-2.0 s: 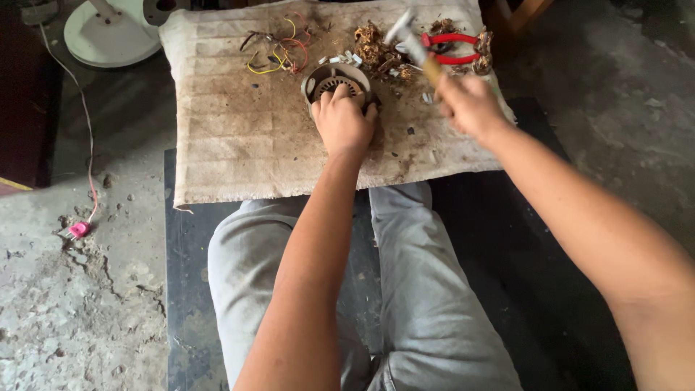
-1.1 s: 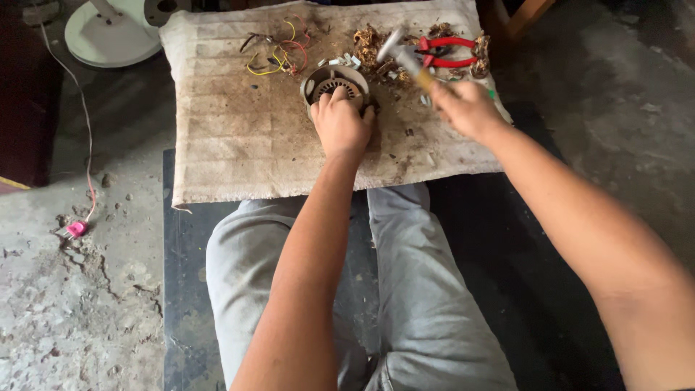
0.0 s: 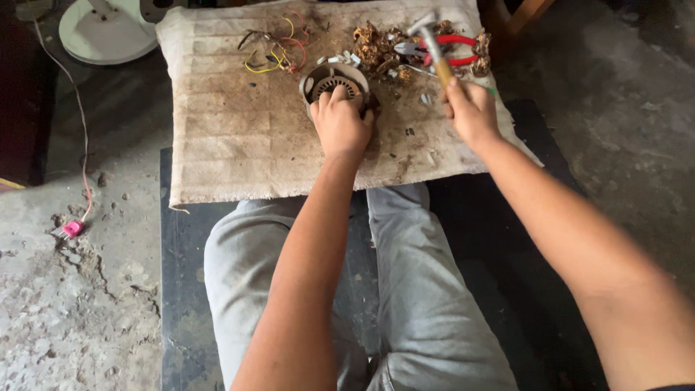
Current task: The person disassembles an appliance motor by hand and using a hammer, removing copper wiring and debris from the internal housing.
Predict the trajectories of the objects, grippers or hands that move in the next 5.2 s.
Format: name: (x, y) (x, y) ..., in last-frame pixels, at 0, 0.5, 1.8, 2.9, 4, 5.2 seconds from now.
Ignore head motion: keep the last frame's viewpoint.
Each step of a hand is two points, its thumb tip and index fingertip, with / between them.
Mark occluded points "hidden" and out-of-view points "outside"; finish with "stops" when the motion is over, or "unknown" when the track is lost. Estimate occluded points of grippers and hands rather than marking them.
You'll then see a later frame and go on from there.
wooden-handled hammer: (441, 64) (443, 66) (444, 86) stops
left hand: (370, 112)/(363, 101) (371, 111)/(364, 101) (368, 119)/(363, 94) (366, 108)/(363, 103) (367, 110)/(364, 106) (373, 97)/(367, 91)
right hand: (450, 79)/(442, 99) (449, 82)/(457, 100) (385, 94)/(385, 92) (390, 90)/(390, 90) (380, 96)/(377, 100) (375, 97)/(374, 102)

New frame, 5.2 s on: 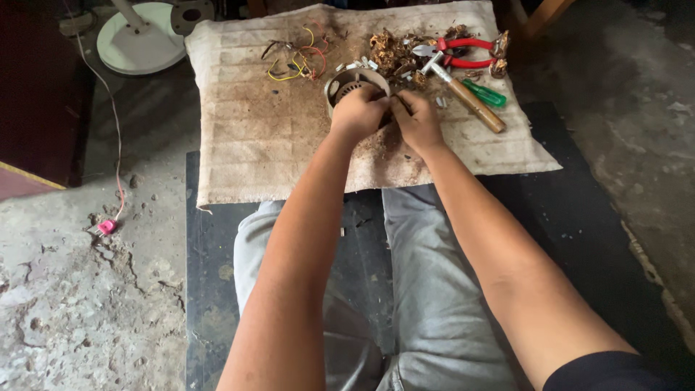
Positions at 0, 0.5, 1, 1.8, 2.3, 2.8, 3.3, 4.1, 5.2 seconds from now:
left hand: (388, 101)/(381, 96) (379, 97)/(378, 94) (378, 102)/(380, 96) (382, 94)/(374, 86) (377, 96)/(373, 91) (381, 97)/(373, 91) (379, 91)/(371, 87) (374, 91)/(368, 88) (385, 88)/(379, 96)
right hand: (390, 101)/(388, 106) (394, 97)/(404, 97) (391, 96)/(396, 101) (393, 89)/(398, 101) (396, 97)/(394, 105) (396, 94)/(399, 96) (393, 94)/(393, 102) (396, 91)/(396, 100) (406, 67)/(413, 85)

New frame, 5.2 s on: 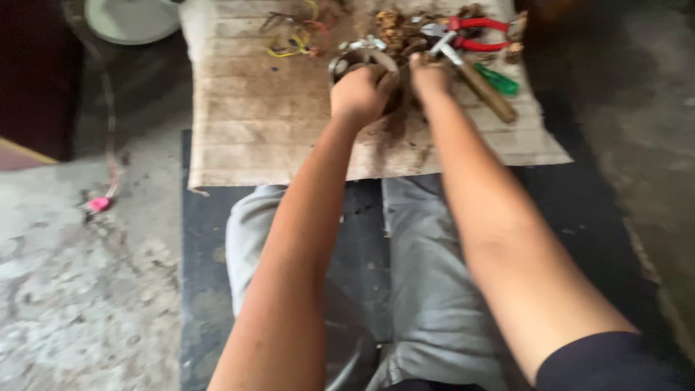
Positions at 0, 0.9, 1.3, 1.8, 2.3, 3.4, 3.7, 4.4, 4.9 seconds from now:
dark metal fragment: hidden hidden (332, 66) (309, 65) hidden hidden hidden hidden hidden
left hand: (394, 75)/(386, 83) (368, 83)/(370, 63) (344, 72)/(338, 59) (335, 75)/(314, 67) (343, 83)/(325, 83) (329, 75)/(326, 78) (340, 87)/(325, 84) (335, 69)/(325, 81) (337, 77)/(325, 85)
right hand: (416, 53)/(422, 73) (401, 86)/(405, 84) (402, 85)/(405, 78) (393, 86)/(395, 83) (390, 84)/(395, 83) (392, 84)/(396, 83) (391, 84)/(395, 83) (391, 84)/(393, 84) (395, 80)/(398, 79)

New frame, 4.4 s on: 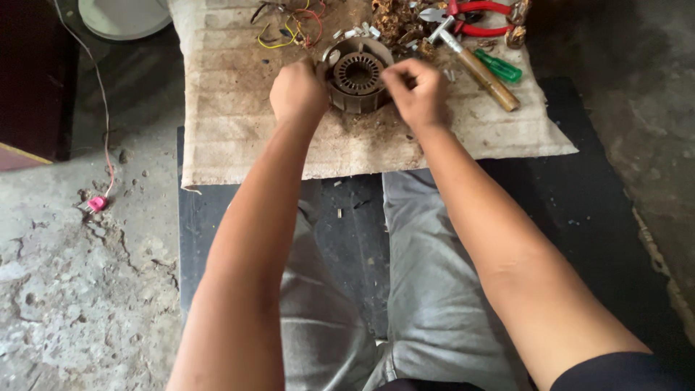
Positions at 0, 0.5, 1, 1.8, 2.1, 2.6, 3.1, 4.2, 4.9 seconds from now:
left hand: (323, 62)/(314, 74) (326, 69)/(314, 78) (321, 78)/(308, 44) (324, 75)/(318, 69) (327, 74)/(320, 68) (325, 74)/(319, 69) (323, 73)/(318, 68) (323, 75)/(317, 68) (325, 83)/(319, 69)
right hand: (382, 75)/(384, 75) (386, 70)/(389, 69) (396, 74)/(396, 64) (390, 77)/(384, 67) (374, 84)/(378, 80) (370, 101)/(370, 93) (399, 71)/(395, 68) (396, 77)/(395, 68) (394, 75)/(395, 67)

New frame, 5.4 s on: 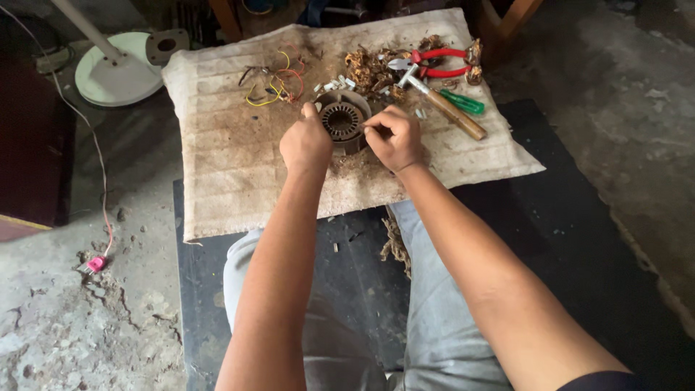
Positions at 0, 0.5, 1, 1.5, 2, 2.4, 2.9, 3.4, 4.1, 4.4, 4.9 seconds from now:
dark metal fragment: hidden hidden hidden hidden (292, 99) (294, 106) (297, 117) hidden hidden hidden hidden
left hand: (314, 123)/(309, 116) (315, 123)/(310, 116) (316, 124)/(310, 115) (317, 112)/(300, 116) (306, 106)/(299, 107) (312, 119)/(302, 117) (319, 122)/(306, 130) (315, 110)/(311, 116) (306, 114)/(307, 120) stops

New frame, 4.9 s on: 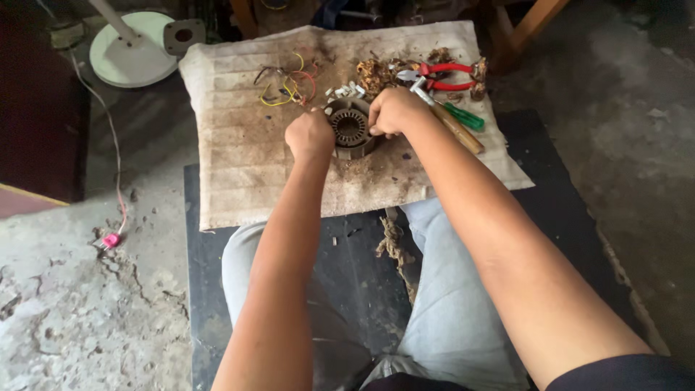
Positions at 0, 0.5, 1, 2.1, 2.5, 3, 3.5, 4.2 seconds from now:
left hand: (317, 116)/(318, 123) (320, 122)/(320, 127) (322, 112)/(323, 119) (324, 116)/(325, 121) (324, 114)/(324, 119) (324, 115)/(325, 121) (325, 116)/(327, 120) (370, 152)/(370, 129)
right hand: (373, 136)/(373, 130) (377, 139)/(372, 134) (385, 119)/(386, 115) (381, 120)/(379, 117) (378, 127)/(378, 124) (389, 118)/(389, 114) (387, 123)/(387, 117) (395, 114)/(396, 110)

